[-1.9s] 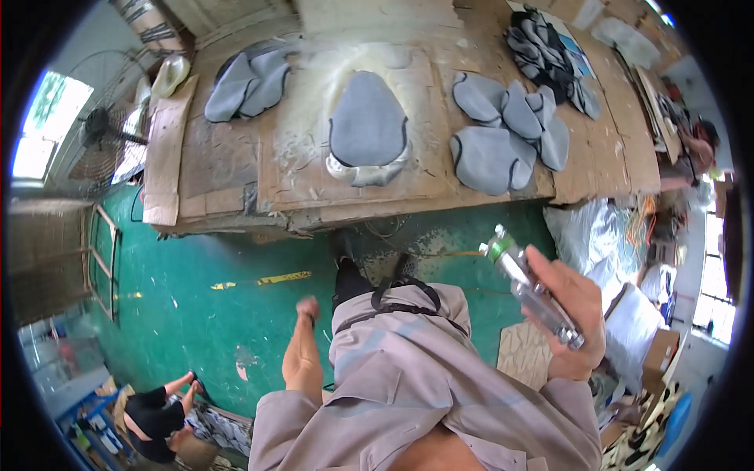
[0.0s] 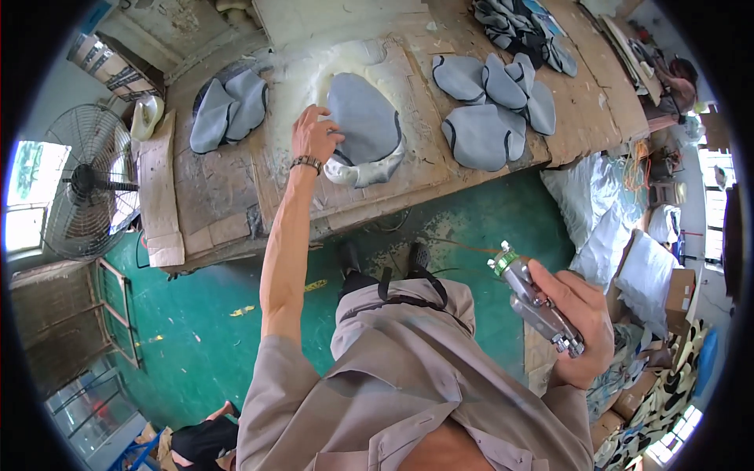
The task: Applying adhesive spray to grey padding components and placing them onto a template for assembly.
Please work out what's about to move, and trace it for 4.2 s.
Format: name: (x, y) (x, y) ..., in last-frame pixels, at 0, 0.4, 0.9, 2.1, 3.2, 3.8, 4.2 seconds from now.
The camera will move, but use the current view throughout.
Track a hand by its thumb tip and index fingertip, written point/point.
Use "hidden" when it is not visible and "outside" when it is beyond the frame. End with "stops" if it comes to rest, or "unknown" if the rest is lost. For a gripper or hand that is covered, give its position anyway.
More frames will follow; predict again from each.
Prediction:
metal spray gun with green nozzle: (536, 301) (459, 319) (385, 304) (518, 338) (319, 421) (342, 455) (468, 416)
grey pad with black trim: (363, 119) (287, 119) (148, 125) (181, 153) stops
left hand: (337, 140)/(335, 133) (280, 115)/(278, 108) (143, 126)/(138, 123) (315, 321)/(307, 317) (315, 319)/(314, 315) (314, 314)/(313, 309) (305, 235)/(300, 227)
right hand: (536, 331)/(537, 261) (450, 342)/(455, 277) (390, 327)/(376, 266) (525, 341)/(527, 289) (327, 440)/(308, 379) (356, 459)/(331, 435) (466, 421)/(478, 387)

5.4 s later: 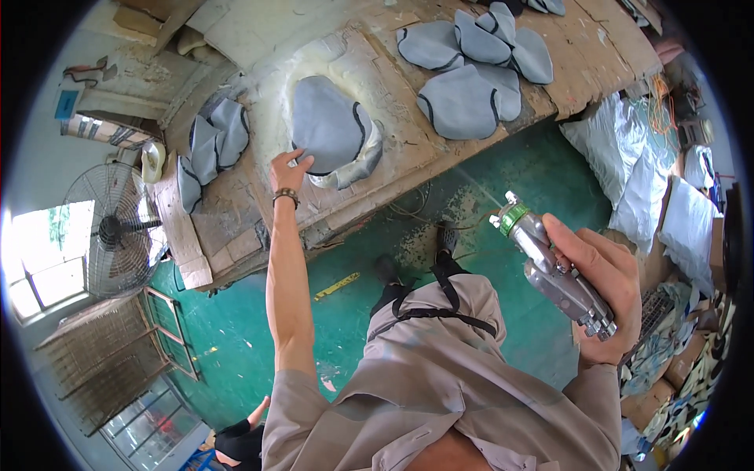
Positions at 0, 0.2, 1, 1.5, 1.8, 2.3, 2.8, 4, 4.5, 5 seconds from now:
metal spray gun with green nozzle: (554, 268) (543, 267) (470, 338) (552, 307) (561, 316) (510, 297) (417, 317) (493, 312) (291, 380) (256, 416)
grey pad with black trim: (328, 124) (328, 124) (328, 124) (328, 124) (339, 115) (324, 125) (257, 185) stops
left hand: (315, 156)/(306, 147) (290, 162)/(277, 153) (326, 262)/(322, 256) (321, 157)/(313, 146) (317, 147)/(312, 141) (298, 158)/(293, 152) (254, 217)/(248, 208) (332, 289)/(321, 282) (340, 306)/(339, 300) (342, 301)/(342, 295)
right hand: (551, 285)/(553, 213) (536, 279)/(536, 206) (475, 332)/(461, 272) (553, 320)/(550, 255) (560, 323)/(558, 267) (507, 319)/(504, 249) (431, 337)/(404, 273) (489, 327)/(487, 253) (303, 396)/(273, 341) (273, 420)/(231, 388)

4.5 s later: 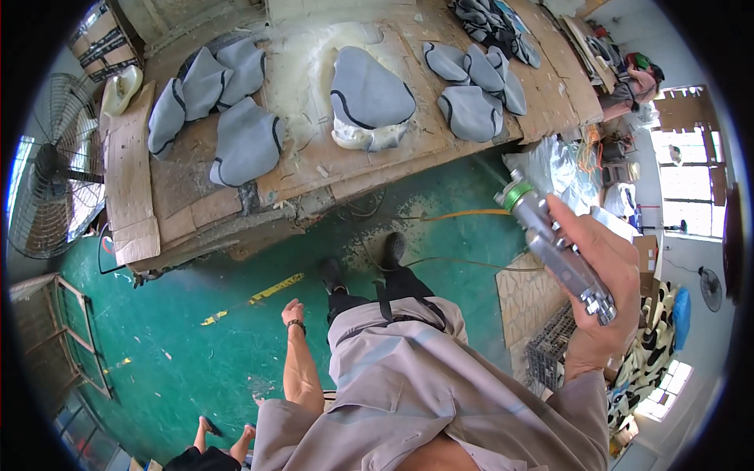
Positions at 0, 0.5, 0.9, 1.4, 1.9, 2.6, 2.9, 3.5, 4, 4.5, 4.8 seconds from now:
metal spray gun with green nozzle: (557, 247) (489, 362) (516, 364) (577, 291) (601, 223) (601, 193) (604, 184) (611, 222) (617, 232) (585, 242) (583, 211)
grey pad with black trim: (371, 89) (371, 89) (371, 89) (371, 89) (371, 89) (371, 89) (371, 89) (371, 89) (381, 83) (229, 127) (212, 170)
left hand: (297, 307)/(293, 300) (300, 301)/(297, 295) (299, 310)/(296, 304) (310, 301)/(306, 295) (320, 294)/(315, 289) (326, 273)/(321, 268) (324, 225)/(319, 217) (328, 117)/(328, 100) (340, 101)/(337, 91) (188, 161)/(181, 152) (187, 213)/(186, 199)
right hand: (557, 272)/(556, 196) (490, 366)/(493, 305) (519, 370)/(524, 323) (571, 302)/(579, 257) (602, 232)/(596, 204) (596, 203)/(592, 158) (607, 187)/(592, 156) (604, 226)/(607, 188) (613, 243)/(613, 208) (584, 258)/(587, 211) (590, 233)/(580, 181)

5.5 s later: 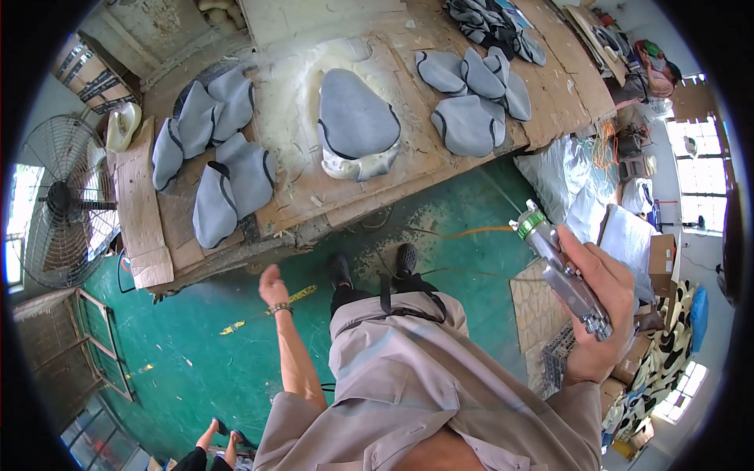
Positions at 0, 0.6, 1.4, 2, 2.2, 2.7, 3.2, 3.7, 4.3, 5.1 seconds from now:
metal spray gun with green nozzle: (562, 271) (407, 367) (479, 381) (599, 259) (607, 239) (602, 243) (606, 246) (610, 243) (576, 262) (519, 272)
grey pad with black trim: (357, 114) (357, 114) (357, 114) (357, 114) (357, 114) (357, 114) (357, 114) (360, 113) (307, 167) (178, 222)
left hand: (275, 281)/(271, 267) (302, 302)/(302, 296) (314, 304)/(313, 297) (337, 304)/(334, 297) (341, 309)/(339, 302) (344, 284)/(340, 277) (321, 187)/(315, 175) (327, 150)/(324, 143) (240, 175)/(236, 162) (182, 258)/(172, 244)
right hand: (558, 291)/(565, 231) (424, 368)/(411, 299) (486, 390)/(477, 345) (600, 276)/(600, 232) (607, 253)/(606, 211) (601, 255)/(595, 212) (602, 260)/(600, 217) (611, 258)/(611, 218) (581, 276)/(575, 237) (522, 290)/(516, 237)

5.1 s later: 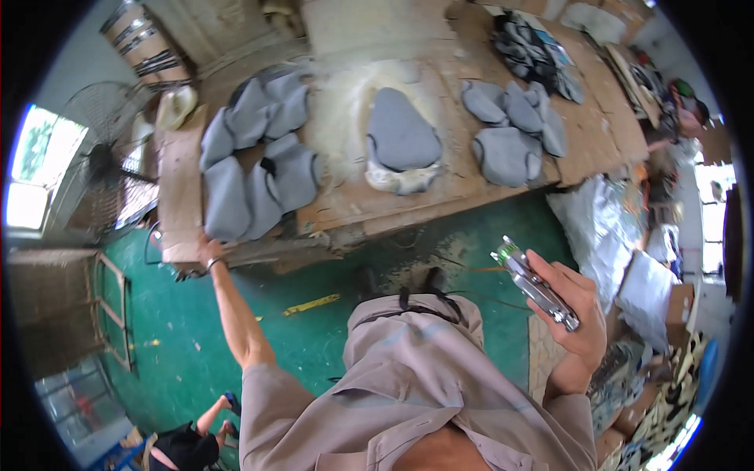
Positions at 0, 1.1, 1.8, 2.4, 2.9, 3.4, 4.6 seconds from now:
metal spray gun with green nozzle: (535, 285) (536, 292) (402, 364) (518, 360) (591, 315) (616, 268) (609, 258)
grey pad with black trim: (226, 200) (229, 184) stops
left hand: (221, 235)/(214, 220) (327, 308)/(326, 300) (338, 305)/(338, 298) (338, 280)/(337, 274) (384, 156)/(378, 143) (373, 158)/(370, 146) (351, 214)/(344, 202)
right hand: (535, 303)/(535, 252) (533, 307)/(544, 246) (418, 373)/(398, 318) (515, 373)/(523, 320) (586, 325)/(594, 280) (610, 285)/(618, 244) (599, 287)/(608, 235)

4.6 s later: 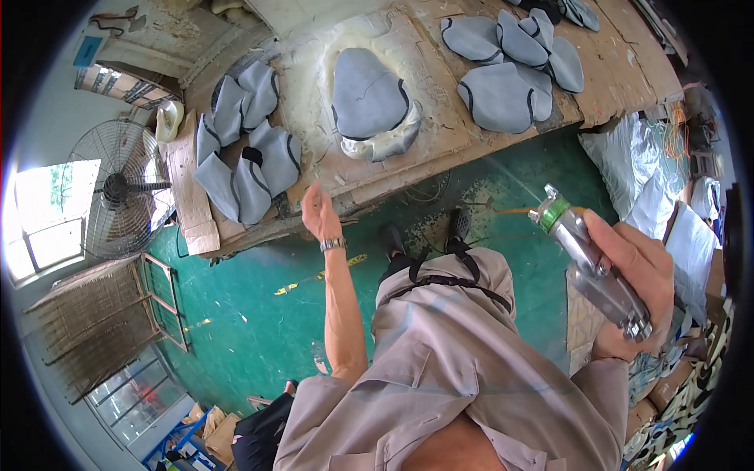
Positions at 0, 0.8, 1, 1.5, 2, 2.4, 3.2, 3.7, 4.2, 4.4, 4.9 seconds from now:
metal spray gun with green nozzle: (590, 264) (610, 272) (578, 278) (413, 256) (328, 206) (288, 180) (286, 159) (212, 44) (304, 148) (303, 125) (302, 95)
grey pad with black trim: (368, 94) (366, 85) (356, 102) (253, 235) (229, 269) (231, 278) (221, 276) (208, 274) (216, 283) (220, 287) (209, 291)
left hand: (324, 192)/(315, 182) (346, 119)/(342, 115) (313, 118)/(307, 113) (233, 257)/(225, 252) (219, 298)/(214, 293) (220, 314)/(216, 311) (209, 310)/(206, 306) (198, 300)/(195, 297) (211, 314)/(208, 312) (215, 322)/(213, 320) (213, 323)/(208, 321)
right hand: (571, 304)/(587, 227) (606, 296)/(608, 240) (570, 296)/(581, 240) (414, 277)/(402, 226) (336, 235)/(328, 175) (302, 199)/(289, 147) (293, 185)/(295, 135) (225, 79)/(224, 25) (312, 166)/(309, 129) (307, 143)/(307, 107) (304, 108)/(308, 79)

